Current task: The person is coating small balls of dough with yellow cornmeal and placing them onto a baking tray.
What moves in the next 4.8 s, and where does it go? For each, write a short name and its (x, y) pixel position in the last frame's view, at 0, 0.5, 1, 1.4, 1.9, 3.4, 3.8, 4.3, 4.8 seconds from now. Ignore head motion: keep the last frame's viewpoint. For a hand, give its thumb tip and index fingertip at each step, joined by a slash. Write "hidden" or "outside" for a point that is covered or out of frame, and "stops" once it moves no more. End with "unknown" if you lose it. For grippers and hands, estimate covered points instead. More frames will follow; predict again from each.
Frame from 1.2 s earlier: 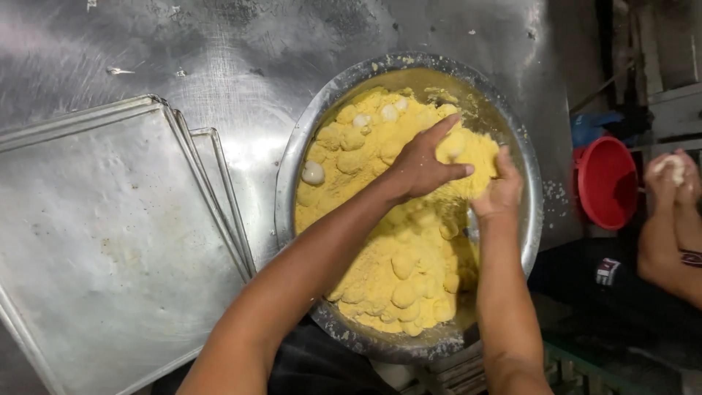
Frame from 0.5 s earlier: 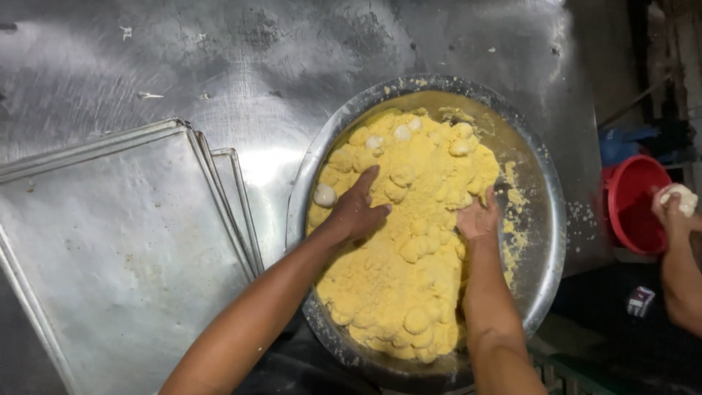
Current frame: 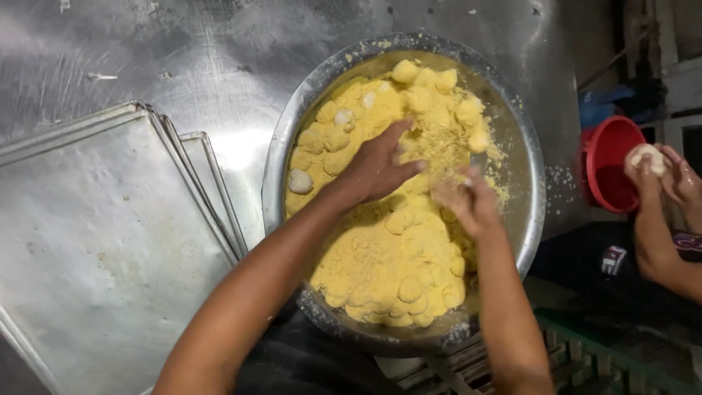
dough balls in yellow cornmeal: (430, 148) (420, 204) (404, 220) (399, 224) (394, 216) (382, 169) (379, 169) (398, 167) (366, 199)
left hand: (418, 170)/(404, 123) (369, 231)/(361, 213) (349, 221)/(348, 200) (358, 223)/(353, 219) (385, 208)/(360, 210) (364, 120)/(344, 96) (341, 124)/(330, 99) (259, 161)/(254, 138) (492, 185)/(454, 188)
right hand: (472, 175)/(453, 171) (443, 248)/(453, 251) (454, 252)/(462, 252) (439, 218)/(449, 219) (431, 184)/(410, 187) (386, 143)/(399, 114) (368, 104)/(375, 86) (402, 130)/(409, 122) (468, 206)/(457, 178)

